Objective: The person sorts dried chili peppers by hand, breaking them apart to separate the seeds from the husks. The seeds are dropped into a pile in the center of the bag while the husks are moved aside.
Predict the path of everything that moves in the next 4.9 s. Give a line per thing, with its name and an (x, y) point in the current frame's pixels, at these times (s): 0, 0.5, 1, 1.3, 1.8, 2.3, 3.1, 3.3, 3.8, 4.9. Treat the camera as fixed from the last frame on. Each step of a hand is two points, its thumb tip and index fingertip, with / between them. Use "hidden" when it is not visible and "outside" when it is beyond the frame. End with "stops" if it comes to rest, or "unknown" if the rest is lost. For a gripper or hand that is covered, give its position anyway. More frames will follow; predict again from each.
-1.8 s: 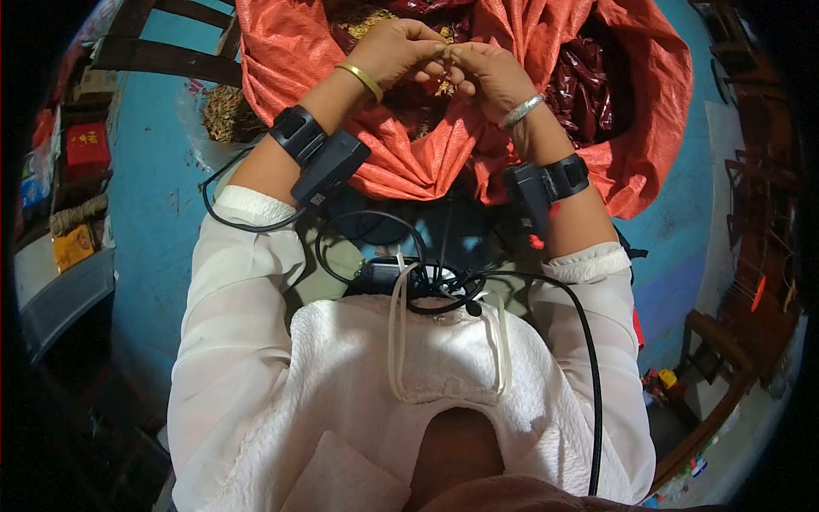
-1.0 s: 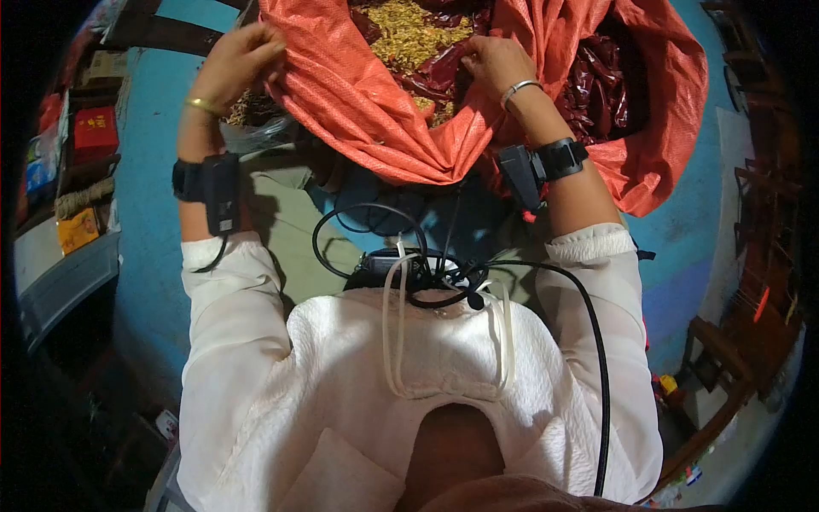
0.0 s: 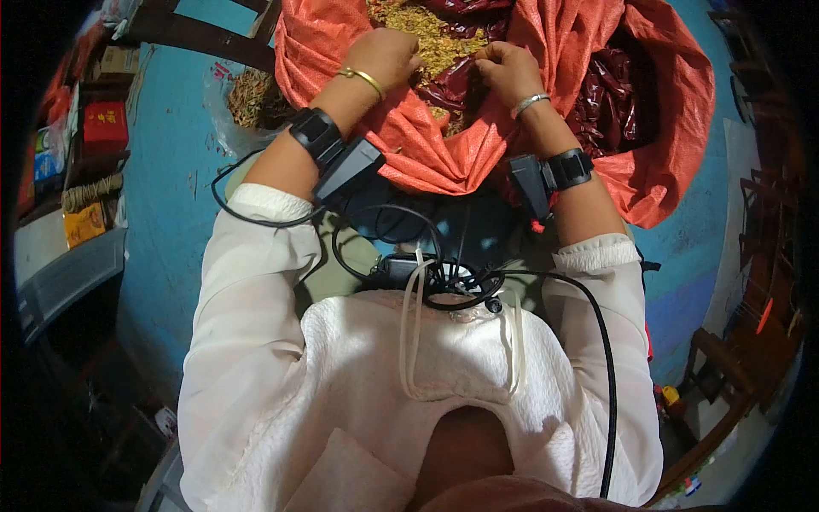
large dried red chili pepper: (450, 84) (450, 84) (450, 84) (450, 84) (461, 77) (484, 31) (535, 70) (515, 54) (516, 45) (473, 58)
left hand: (419, 59)/(409, 52) (435, 34)/(432, 31) (435, 37)/(433, 33) (441, 42)/(438, 35) (434, 36)/(426, 31) (423, 17)/(418, 14) (463, 11)/(454, 4) (460, 12)/(448, 4) (459, 16)/(448, 9) outside
right hand: (477, 62)/(477, 57) (487, 75)/(482, 59) (501, 81)/(498, 79) (478, 68)/(491, 65) (480, 62)/(473, 52) (484, 59)/(496, 51) (512, 90)/(511, 83) (497, 82)/(495, 74) (502, 61)/(499, 57) (479, 53)/(480, 42)

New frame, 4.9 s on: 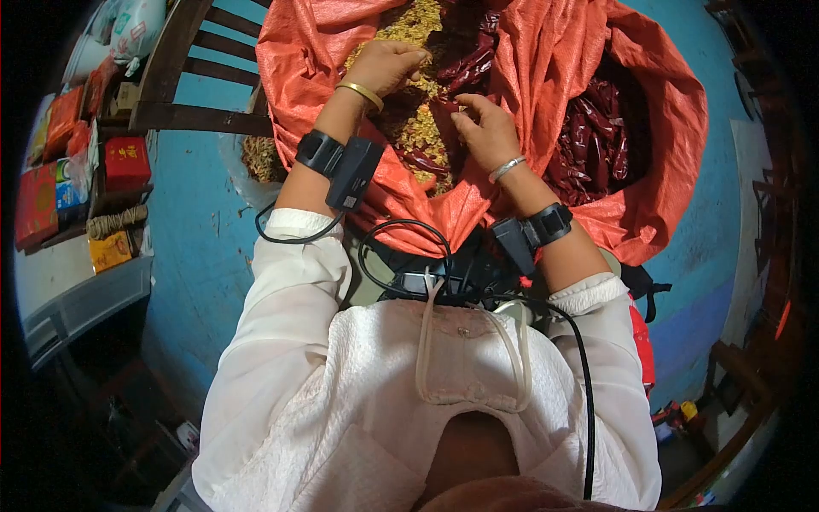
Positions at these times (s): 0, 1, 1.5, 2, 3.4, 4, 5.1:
left hand: (425, 54)/(428, 63) (357, 44)/(362, 44) (228, 152)/(233, 149) (343, 98)/(336, 90) (417, 79)/(419, 69) (405, 71)/(398, 68) (429, 76)/(423, 70)
right hand: (454, 117)/(457, 103) (460, 120)/(463, 104) (461, 131)/(464, 115) (460, 132)/(461, 114) (454, 139)/(457, 117) stops

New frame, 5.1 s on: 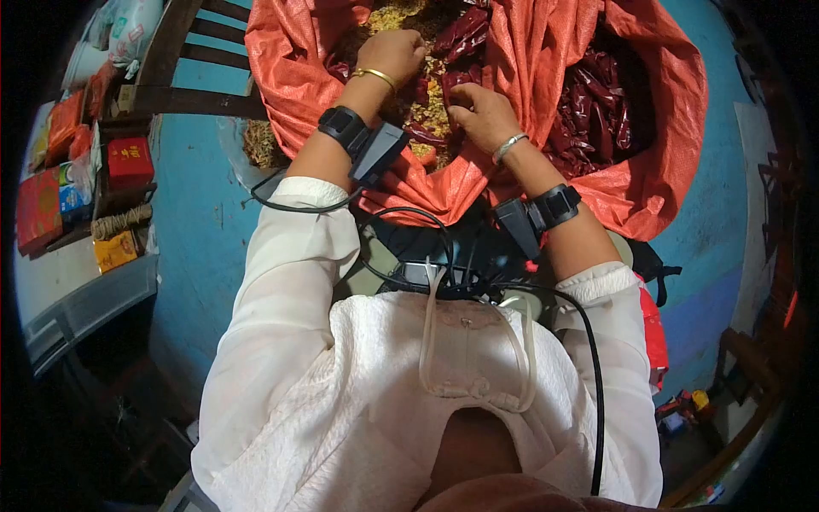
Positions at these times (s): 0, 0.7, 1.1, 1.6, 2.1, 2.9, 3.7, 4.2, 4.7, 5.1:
dried red chili pepper: (392, 75) (392, 75) (392, 75) (392, 75) (392, 75) (392, 75) (402, 74) (419, 64) stops
left hand: (424, 50)/(417, 46) (422, 46)/(418, 43) (329, 32)/(332, 29) (230, 127)/(232, 127) (245, 101)/(253, 98) (352, 62)/(349, 53) (370, 67)/(361, 44) (347, 47)/(343, 30) (352, 43)/(348, 28) (334, 42)/(334, 30)
right hand: (451, 109)/(454, 94) (451, 107)/(455, 88) (453, 99)/(457, 85) (458, 100)/(458, 87) (459, 103)/(466, 86) (446, 98)/(452, 81) (445, 90)/(450, 77) (444, 96)/(450, 78) (445, 102)/(450, 86) (445, 102)/(449, 87)

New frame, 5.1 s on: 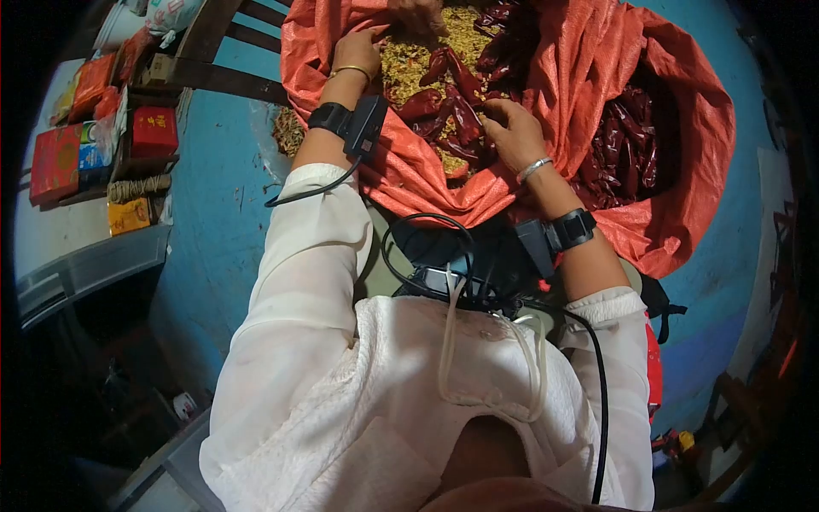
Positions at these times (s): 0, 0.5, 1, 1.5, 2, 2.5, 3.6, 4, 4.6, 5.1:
left hand: (380, 43)/(381, 31) (405, 70)/(402, 56) (408, 69)/(402, 61) (412, 55)/(404, 45) (421, 55)/(410, 58) (424, 56)/(415, 58) (441, 100)/(430, 87) (456, 93)/(455, 81) (429, 100)/(428, 79) (421, 109)/(419, 86)
right hand: (484, 119)/(489, 105) (484, 114)/(488, 100) (482, 115)/(486, 102) (440, 166)/(436, 155) (474, 131)/(474, 127) (473, 120)/(480, 105) (636, 133)/(638, 129) (574, 118)/(574, 109) (488, 123)/(504, 115) (501, 107)/(506, 94)

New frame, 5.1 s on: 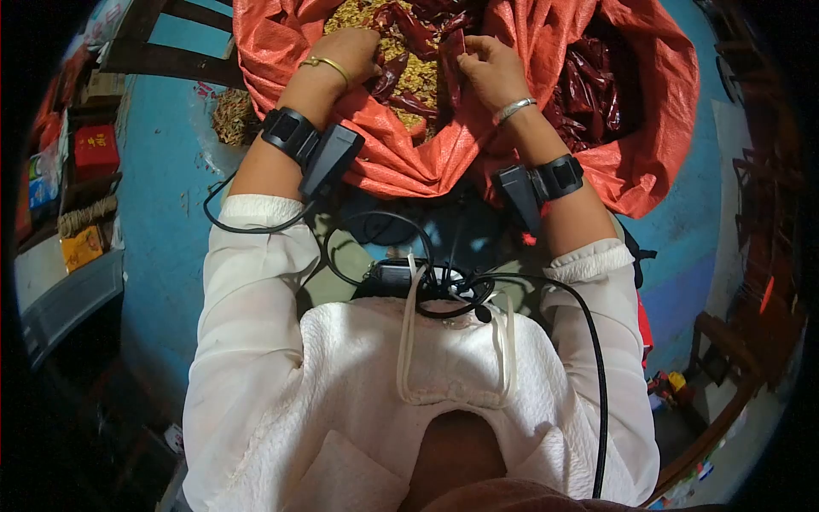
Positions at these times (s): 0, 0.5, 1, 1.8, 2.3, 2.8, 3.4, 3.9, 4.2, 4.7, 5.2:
large dried red chili pepper: (452, 64) (517, 64) (595, 71) hidden hidden hidden hidden hidden hidden hidden hidden
left hand: (372, 67)/(369, 44) (421, 47)/(423, 40) (425, 87)/(426, 81) (417, 51)/(413, 51) (410, 63)/(415, 54) (413, 68)/(416, 61) (435, 57)/(431, 53) (426, 64)/(420, 60) (432, 61)/(423, 57) (414, 56)/(413, 50) (430, 65)/(430, 55)
right hand: (460, 56)/(462, 44) (538, 56)/(536, 43) (607, 74)/(614, 60) (459, 85)/(456, 75) (463, 80)/(460, 61) (452, 76)/(455, 67) (487, 69)/(483, 52) (467, 93)/(458, 77) (477, 78)/(475, 64) (486, 55)/(483, 44) (499, 53)/(492, 45)

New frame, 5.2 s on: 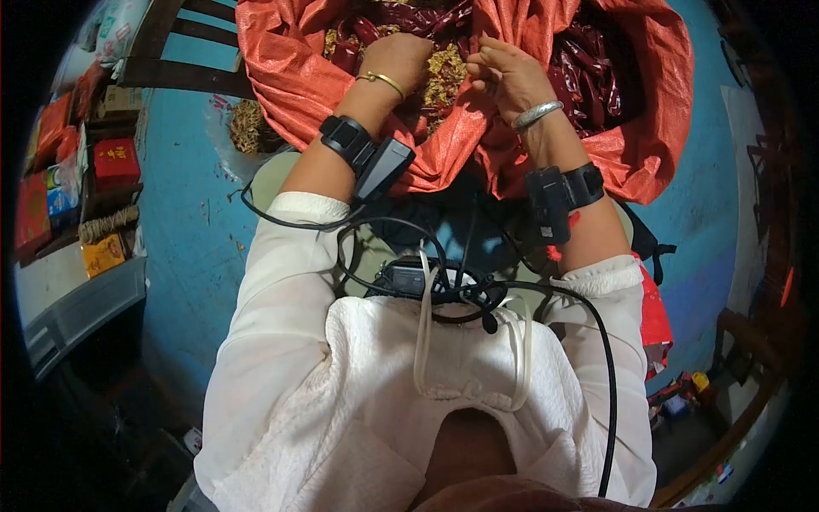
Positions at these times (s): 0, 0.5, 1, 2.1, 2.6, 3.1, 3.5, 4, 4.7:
clump of chili seeds and stems: hidden hidden hidden (454, 62) (452, 60) (443, 55) (426, 60) hidden hidden
left hand: (423, 65)/(423, 56) (417, 59)/(418, 55) (450, 51)/(459, 39) (438, 34)/(442, 31) (432, 43)/(435, 35) (437, 39)/(441, 38) (391, 17)/(391, 12) (184, 99)/(193, 87) (338, 22)/(349, 18)
right hand: (484, 46)/(479, 40) (469, 56)/(466, 48) (483, 65)/(481, 57) (477, 59)/(474, 53) (475, 60)/(468, 56) (456, 54)/(450, 49) (446, 50)/(445, 43) (431, 54)/(430, 47) (427, 60)/(426, 55)

